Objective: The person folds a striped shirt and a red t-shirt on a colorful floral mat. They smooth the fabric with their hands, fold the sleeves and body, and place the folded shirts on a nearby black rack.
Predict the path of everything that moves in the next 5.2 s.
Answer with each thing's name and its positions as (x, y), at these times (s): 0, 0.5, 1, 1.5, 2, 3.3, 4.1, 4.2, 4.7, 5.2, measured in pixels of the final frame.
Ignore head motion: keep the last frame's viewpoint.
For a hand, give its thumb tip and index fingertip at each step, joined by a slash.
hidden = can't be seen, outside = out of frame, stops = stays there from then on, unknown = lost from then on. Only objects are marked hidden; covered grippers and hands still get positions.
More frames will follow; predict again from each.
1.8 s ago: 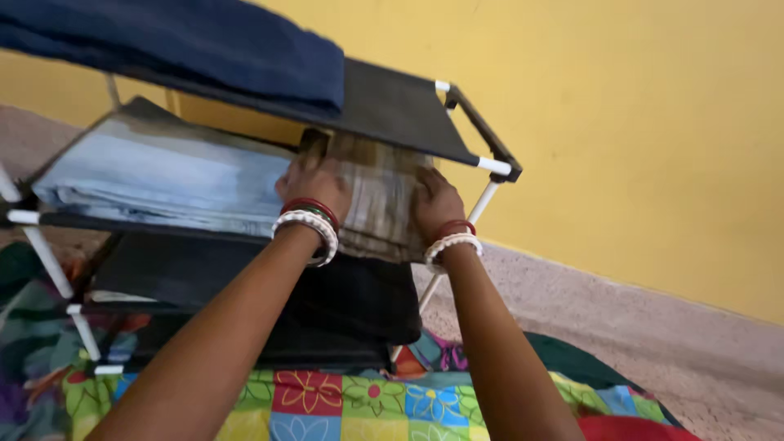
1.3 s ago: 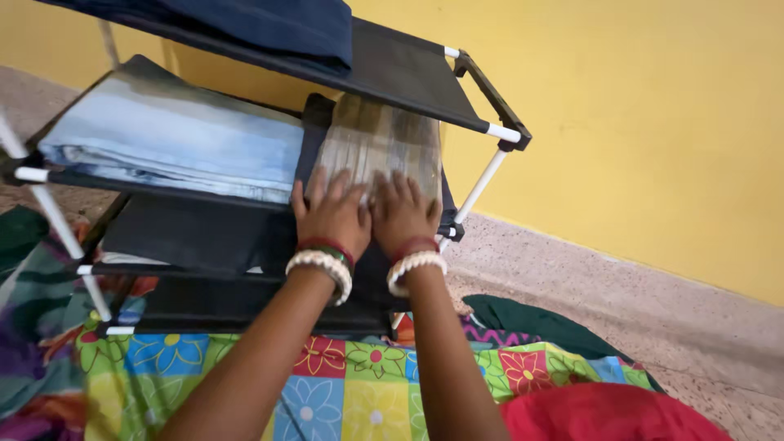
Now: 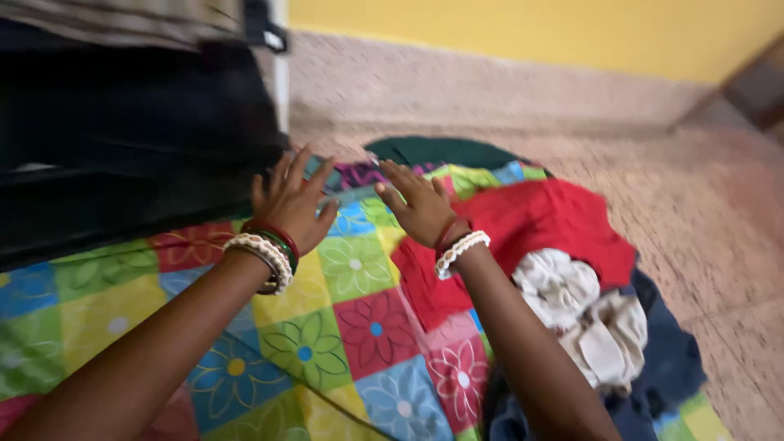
red and gray Reebok t-shirt: (527, 233) (527, 233) (527, 233) (530, 202) (488, 210) outside (98, 428) (104, 426) (133, 429) (89, 389)
left hand: (335, 205)/(332, 160) (406, 251)/(407, 214) (457, 270)/(463, 236) (480, 259)/(481, 219) (409, 206)/(417, 198) (115, 399)/(117, 338) (90, 394)/(78, 322) (111, 427)/(113, 351) (127, 394)/(137, 373) outside
right hand: (381, 193)/(382, 164) (431, 235)/(434, 218) (504, 226)/(526, 208) (505, 215)/(509, 218) (436, 185)/(429, 170) (247, 338)/(244, 301) (209, 294)/(215, 286) (208, 297)/(222, 285) (233, 351)/(234, 305) (254, 280)/(231, 261)

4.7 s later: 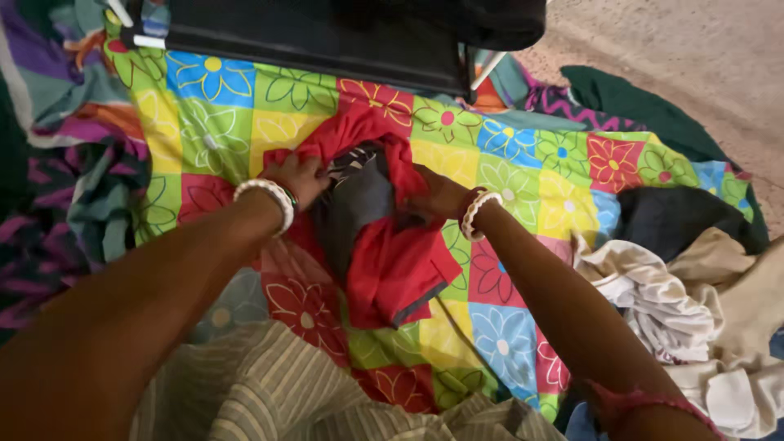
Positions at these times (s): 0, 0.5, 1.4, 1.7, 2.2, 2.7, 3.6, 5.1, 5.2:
red and gray Reebok t-shirt: (370, 214) (350, 167) (340, 146) (356, 147) (357, 160) (366, 159) (371, 165) (386, 196) (385, 197)
left hand: (319, 192)/(327, 180) (234, 88)/(234, 78) (347, 157)/(365, 135) (352, 172)/(364, 155) (327, 186)/(330, 184) (391, 190)/(406, 181) (362, 157)/(362, 151) (389, 232)/(399, 227) (384, 234)/(389, 233)
right hand: (410, 203)/(416, 167) (450, 155)/(437, 128) (430, 223)/(422, 204) (534, 203)/(529, 191) (401, 195)/(414, 178) (521, 160)/(525, 141) (398, 221)/(395, 198) (501, 250)/(498, 242) (506, 267)/(503, 260)

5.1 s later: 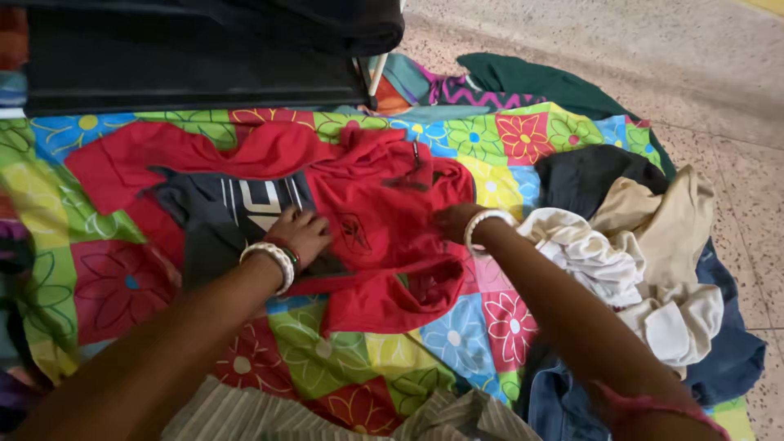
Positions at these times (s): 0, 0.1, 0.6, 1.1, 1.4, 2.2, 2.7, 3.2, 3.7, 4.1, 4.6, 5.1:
red and gray Reebok t-shirt: (312, 214) (312, 215) (312, 227) (312, 224) (309, 219) (310, 211) (337, 188) (331, 181) (336, 181) (329, 184) (340, 194) (329, 201)
left hand: (318, 251)/(328, 243) (314, 254)/(320, 252) (319, 201)/(330, 189) (318, 193)/(324, 161) (334, 190)/(317, 157) (290, 158)/(282, 155) (325, 140)/(319, 102) (358, 223)/(368, 193) (383, 263)/(386, 250) (408, 278)/(412, 273) (321, 237)/(328, 210) (191, 220)/(167, 208)
right hand: (442, 239)/(438, 231) (450, 255)/(446, 248) (449, 179)/(461, 153) (437, 114)/(440, 93) (364, 119)/(336, 110) (439, 178)/(445, 181) (468, 149)/(486, 125) (472, 206)/(496, 189) (473, 213)/(472, 202) (485, 218)/(484, 202) (379, 253)/(376, 214) (309, 272)/(292, 238)

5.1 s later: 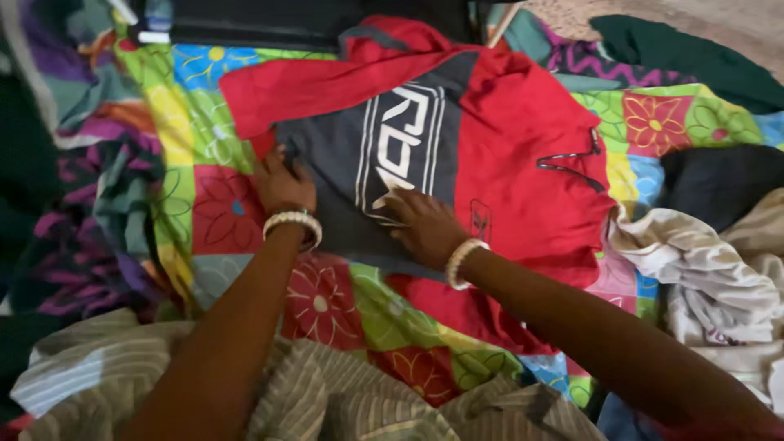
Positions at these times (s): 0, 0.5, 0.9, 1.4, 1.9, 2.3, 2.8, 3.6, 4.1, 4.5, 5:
red and gray Reebok t-shirt: (429, 172) (425, 160) (423, 159) (416, 159) (407, 164) (396, 171) (398, 181) (421, 161) (417, 164) (432, 154) (428, 151)
left hand: (297, 163)/(279, 146) (289, 162)/(290, 163) (307, 170)/(323, 208) (308, 163)/(335, 192) (252, 189)/(227, 181) (212, 206)/(176, 186) (358, 183)/(359, 148) (414, 135)/(421, 105) (402, 154)/(405, 126) (400, 158)/(406, 133) (396, 160)/(405, 133)
right hand: (396, 237)/(388, 200) (317, 215)/(309, 198) (358, 164)/(357, 165) (347, 171)/(350, 171) (312, 248)/(308, 231) (294, 269)/(290, 242) (393, 203)/(388, 182) (557, 143)/(568, 112) (422, 183)/(431, 147) (509, 168)/(530, 136) (400, 198)/(404, 155)

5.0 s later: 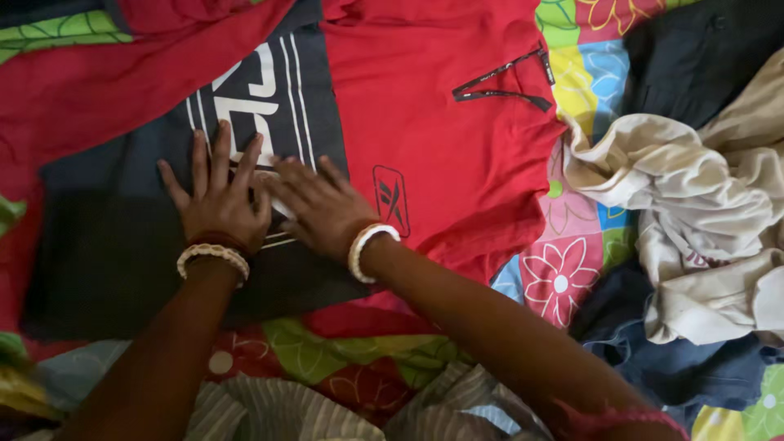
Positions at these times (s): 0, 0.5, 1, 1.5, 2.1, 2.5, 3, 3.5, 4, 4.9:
red and gray Reebok t-shirt: (300, 153) (302, 157) (300, 157) (297, 162) (295, 161) (296, 162) (298, 160) (301, 155) (304, 160) (318, 165)
left hand: (258, 180)/(259, 137) (254, 178)/(256, 138) (251, 180)/(254, 141) (252, 178)/(253, 138) (253, 181)/(254, 139) (249, 180)/(252, 137) (252, 178)/(254, 138) (252, 180)/(254, 138) (259, 184)/(258, 142) (214, 218)/(176, 180)
right hand: (282, 229)/(268, 170) (470, 162)/(497, 121) (335, 206)/(327, 156) (371, 182)/(369, 133) (450, 154)/(464, 110) (301, 216)/(282, 164) (418, 132)/(431, 87) (372, 167)/(365, 119) (376, 209)/(375, 161) (439, 211)/(455, 165)

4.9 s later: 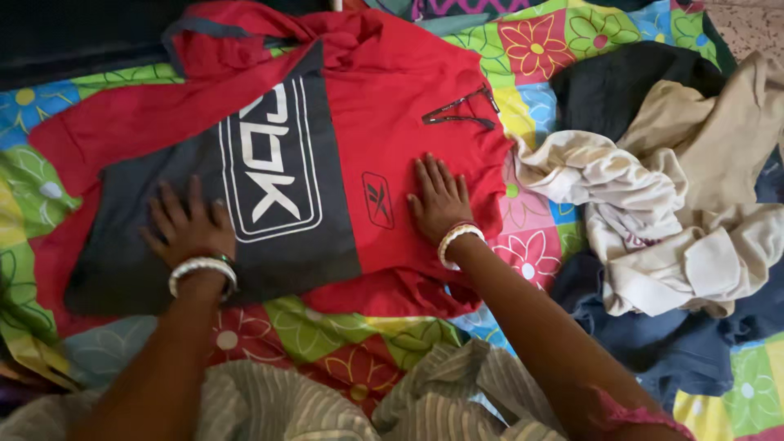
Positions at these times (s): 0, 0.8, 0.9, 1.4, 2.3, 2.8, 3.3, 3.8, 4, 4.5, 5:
red and gray Reebok t-shirt: (306, 159) (302, 164) (300, 163) (298, 166) (299, 162) (319, 164) (300, 177) (305, 166) (311, 179) (301, 186) (290, 180)
left hand: (222, 201)/(194, 173) (291, 201)/(288, 172) (278, 196)/(273, 165) (327, 188)/(329, 157) (324, 182)/(323, 149) (349, 222)/(357, 188) (341, 272)/(341, 239) (219, 255)/(218, 250) (164, 271)/(160, 271) (113, 196)/(105, 173) (63, 159)/(39, 150)
right hand: (411, 197)/(421, 158) (441, 191)/(455, 156) (447, 183)/(466, 150) (374, 199)/(374, 162) (422, 152)/(427, 115) (382, 271)/(366, 222) (371, 248)/(351, 240) (439, 216)/(425, 206) (436, 217)/(427, 209) (265, 220)/(250, 194) (223, 218)/(216, 188)

